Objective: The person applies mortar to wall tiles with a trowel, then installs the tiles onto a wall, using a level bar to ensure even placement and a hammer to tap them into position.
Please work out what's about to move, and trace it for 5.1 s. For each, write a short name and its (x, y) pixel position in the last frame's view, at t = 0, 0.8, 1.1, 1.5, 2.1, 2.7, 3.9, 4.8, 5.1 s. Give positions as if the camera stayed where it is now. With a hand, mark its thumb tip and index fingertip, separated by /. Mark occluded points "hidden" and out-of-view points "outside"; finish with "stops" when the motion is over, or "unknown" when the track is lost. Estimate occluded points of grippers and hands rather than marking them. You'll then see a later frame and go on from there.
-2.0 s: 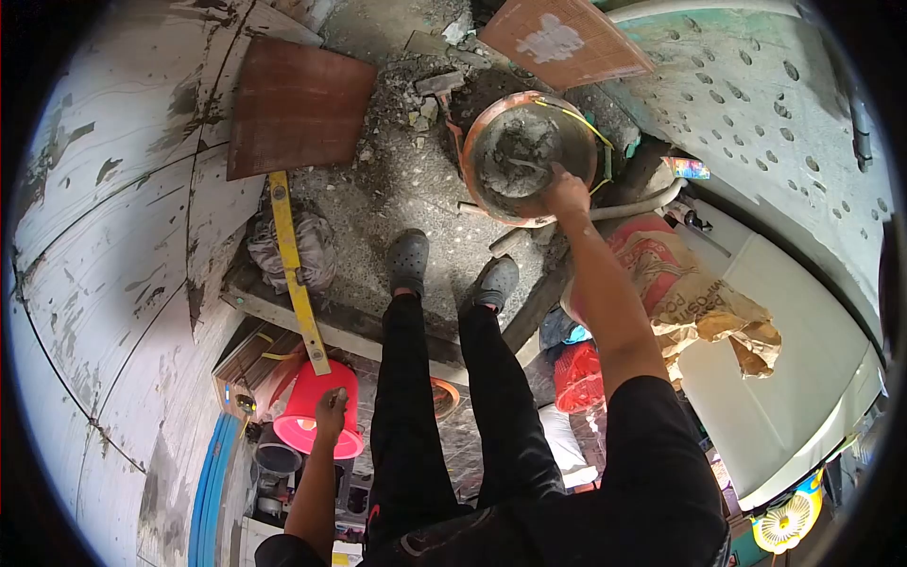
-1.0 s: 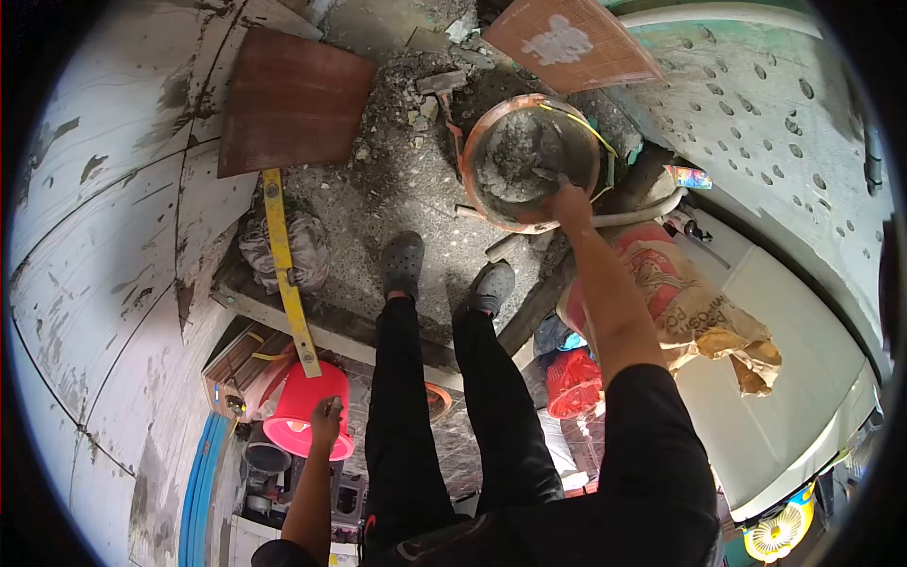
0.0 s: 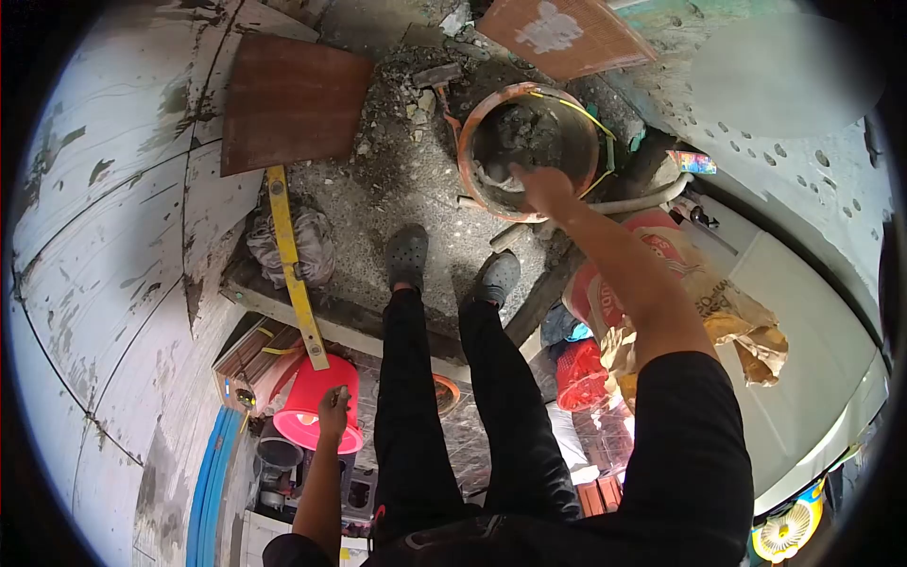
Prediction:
mixing trowel with bent metal shank: (506, 180) (529, 190) (529, 151) (548, 152) (530, 166) (541, 158) (549, 161) (548, 151) (548, 151)
left hand: (345, 389)/(347, 388) (347, 396)/(349, 394) (352, 395)/(354, 396) (350, 397)/(352, 398) (346, 393)/(348, 394) (347, 402)/(349, 404) (353, 398)/(353, 407) (449, 524)/(448, 544) (416, 536)/(413, 549)
right hand: (532, 185)/(520, 165) (552, 204)/(542, 182) (533, 179)/(535, 160) (565, 173)/(566, 154) (542, 205)/(550, 173) (565, 187)/(572, 188) (566, 174)/(573, 156) (532, 285)/(539, 285) (465, 232)/(469, 236)

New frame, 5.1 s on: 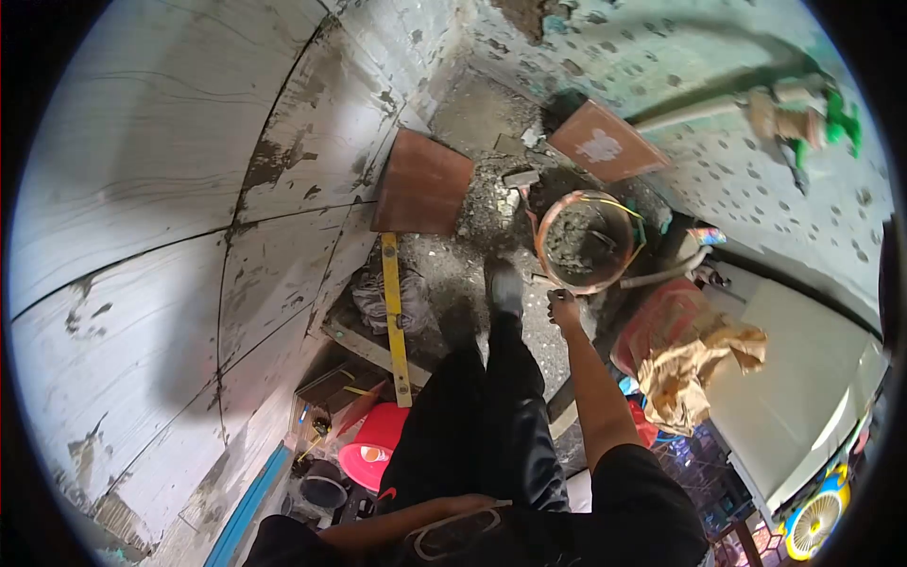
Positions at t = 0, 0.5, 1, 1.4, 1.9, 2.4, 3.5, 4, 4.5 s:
wall tile with white face and brown back: (422, 186) (422, 186) (430, 183) (444, 183) (444, 188) (438, 206) (466, 206) (487, 222) (493, 217)
flat-bladed trowel with dark handle: (516, 147) (516, 147) (516, 147) (520, 144) (594, 233) (569, 254) (573, 233) (590, 232) (546, 216)
left hand: (506, 505)/(501, 520) (415, 213)/(391, 189) (405, 196)/(392, 184) (432, 204)/(429, 196) (440, 204)/(435, 201) (428, 228)/(425, 224) (418, 242)/(423, 229) (438, 244)/(444, 234) (442, 235)/(450, 229)
right hand: (549, 292)/(549, 296) (507, 209)/(520, 205) (539, 154)/(543, 150) (530, 154)/(538, 142) (601, 256)/(609, 257) (580, 255)/(584, 259) (578, 237)/(584, 235) (591, 252)/(593, 252) (551, 245)/(555, 235)

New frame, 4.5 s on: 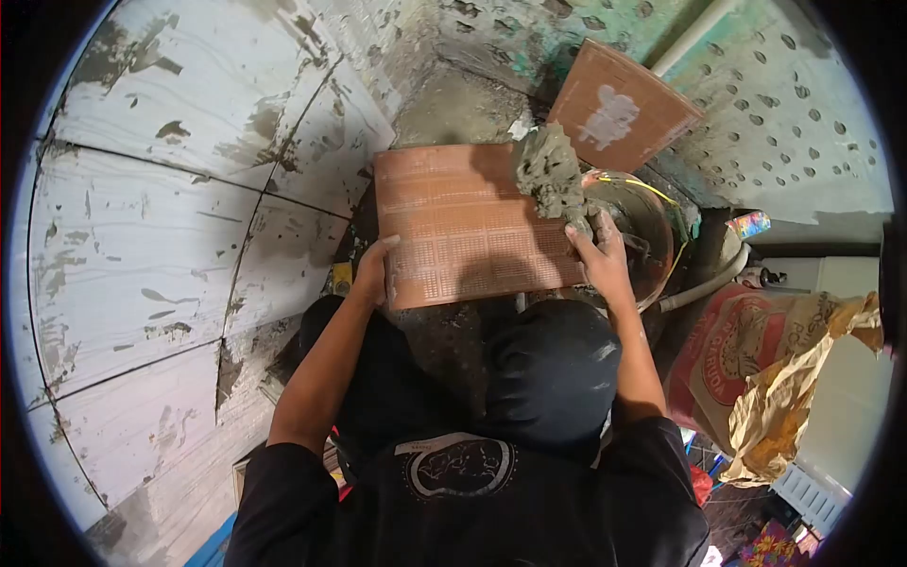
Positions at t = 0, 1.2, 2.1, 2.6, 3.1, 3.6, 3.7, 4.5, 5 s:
flat-bladed trowel with dark handle: (557, 181) (500, 223) (616, 279) (596, 257) (598, 245) (602, 229) (603, 226) (533, 171) (489, 204)
left hand: (394, 236)/(410, 232) (403, 234)/(415, 232) (404, 226)/(407, 224) stops
right hand: (573, 227)/(576, 213) (534, 251)/(539, 237) (629, 302)/(636, 295) (605, 274)/(597, 270) (600, 255)/(607, 260) (603, 243)/(611, 240) (606, 242)/(612, 237) (564, 220)/(571, 191) (541, 244)/(527, 219)

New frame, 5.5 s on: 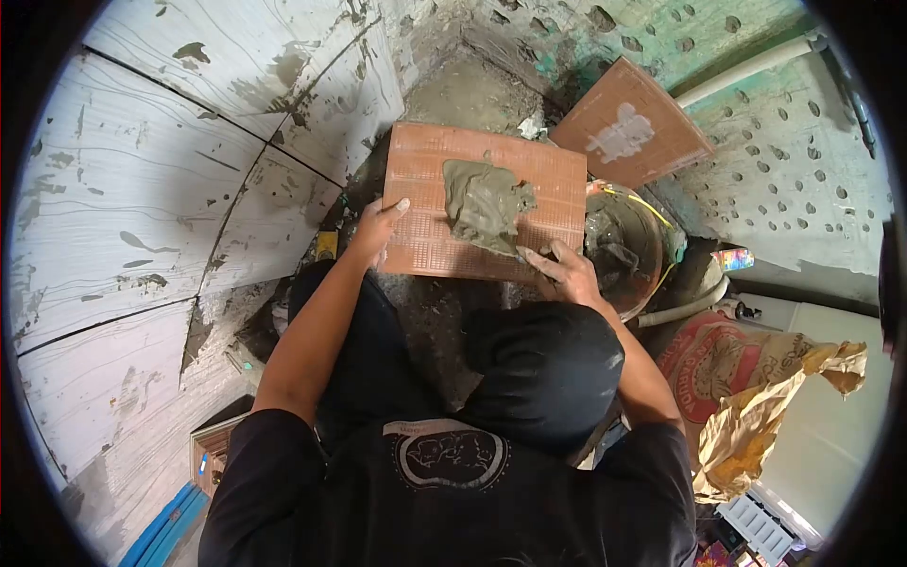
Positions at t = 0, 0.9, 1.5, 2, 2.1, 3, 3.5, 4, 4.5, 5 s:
flat-bladed trowel with dark handle: (495, 241) (517, 238) (592, 263) (590, 240) (592, 239) (621, 215) (530, 186) (520, 208) (574, 252) (609, 255)
right hand: (549, 275)/(527, 250) (561, 287)/(555, 262) (595, 282)/(599, 288) (593, 251)/(590, 251) (594, 249)/(592, 248) (626, 266)/(628, 243) (556, 233)/(560, 205) (567, 252)/(560, 224) (592, 298)/(595, 272) (616, 295)/(623, 280)

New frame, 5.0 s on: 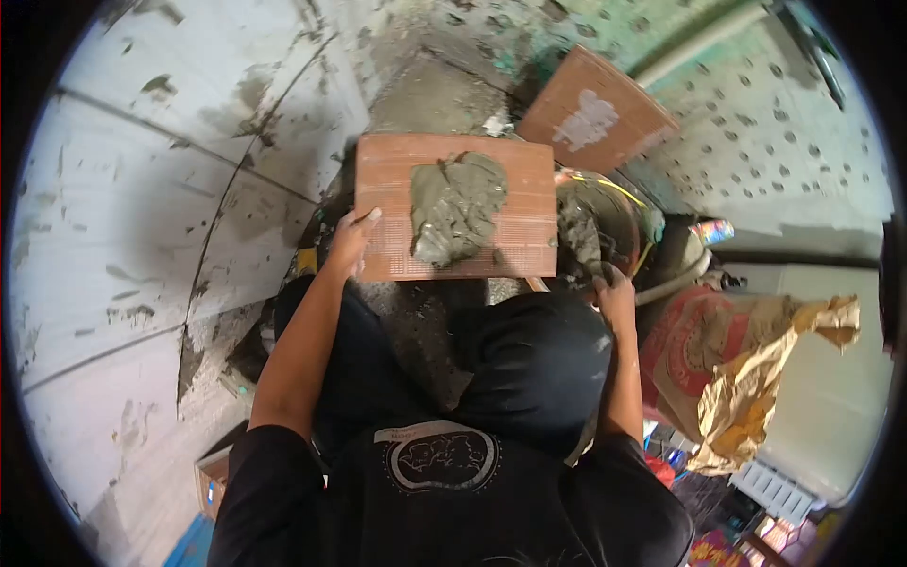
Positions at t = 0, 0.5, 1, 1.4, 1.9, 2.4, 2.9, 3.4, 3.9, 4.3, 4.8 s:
wall tile with white face and brown back: (455, 207) (457, 209) (460, 215) (452, 199) (429, 112) (470, 116) (469, 122) (457, 101) (457, 94) (452, 93) (447, 91)
flat-bladed trowel with dark handle: (584, 241) (573, 245) (571, 270) stops
left hand: (376, 210)/(379, 209) (379, 212)/(383, 212) (382, 213)/(384, 218) (369, 215)/(373, 217) (258, 210)/(351, 167) (439, 229)/(455, 183) (470, 196)/(478, 174) (468, 154)/(476, 147) (463, 137)/(470, 134) (463, 137)/(473, 137) (465, 128)/(472, 127)
right hand: (595, 279)/(601, 264) (569, 271)/(574, 266) (513, 305)/(512, 302) (485, 255)/(488, 245) (555, 107)/(546, 108) (597, 147)/(556, 127) (516, 170)/(515, 154) (503, 130)/(500, 122) (494, 113)/(495, 107) (490, 107)/(489, 102) (489, 99)/(486, 94)

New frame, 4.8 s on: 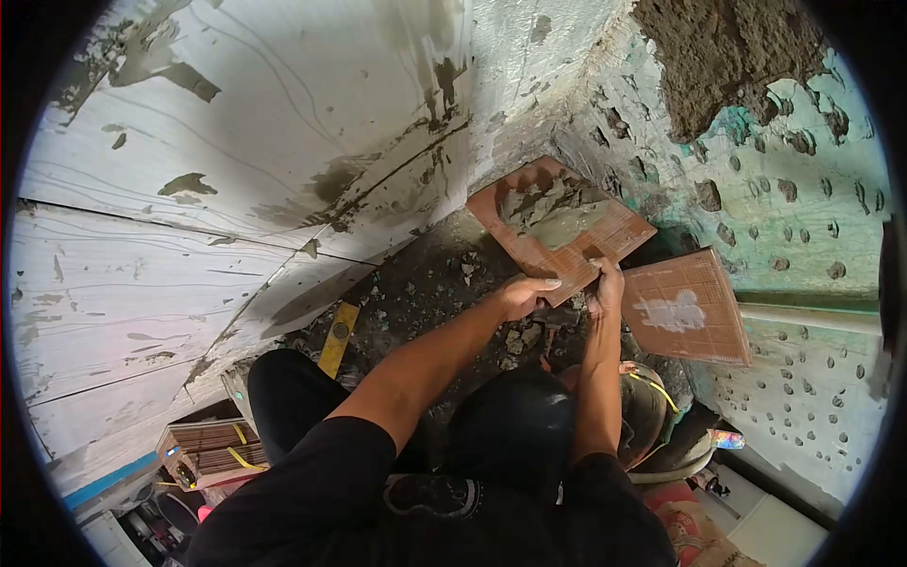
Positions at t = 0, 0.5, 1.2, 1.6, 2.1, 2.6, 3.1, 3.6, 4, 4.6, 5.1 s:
wall tile with white face and brown back: (558, 227) (563, 217) (561, 199) (548, 142) (528, 135) (522, 134) (516, 134) (515, 130) (510, 135) stops
left hand: (556, 283)/(564, 277) (558, 265)/(565, 263) (540, 227)/(554, 229) (533, 196)/(520, 170) (512, 116)/(516, 95) (519, 112)/(514, 93) (542, 107)/(531, 84) (556, 101)/(539, 84) (557, 96)/(545, 80) stops
right hand: (595, 259)/(595, 248) (601, 239)/(602, 226) (589, 201)/(587, 201) (552, 118)/(552, 143) (551, 132)/(539, 145) (512, 164)/(494, 187) (508, 165)/(491, 184) (511, 163)/(502, 179) (510, 162)/(500, 182) (512, 163)/(505, 179) (512, 159)/(498, 167)

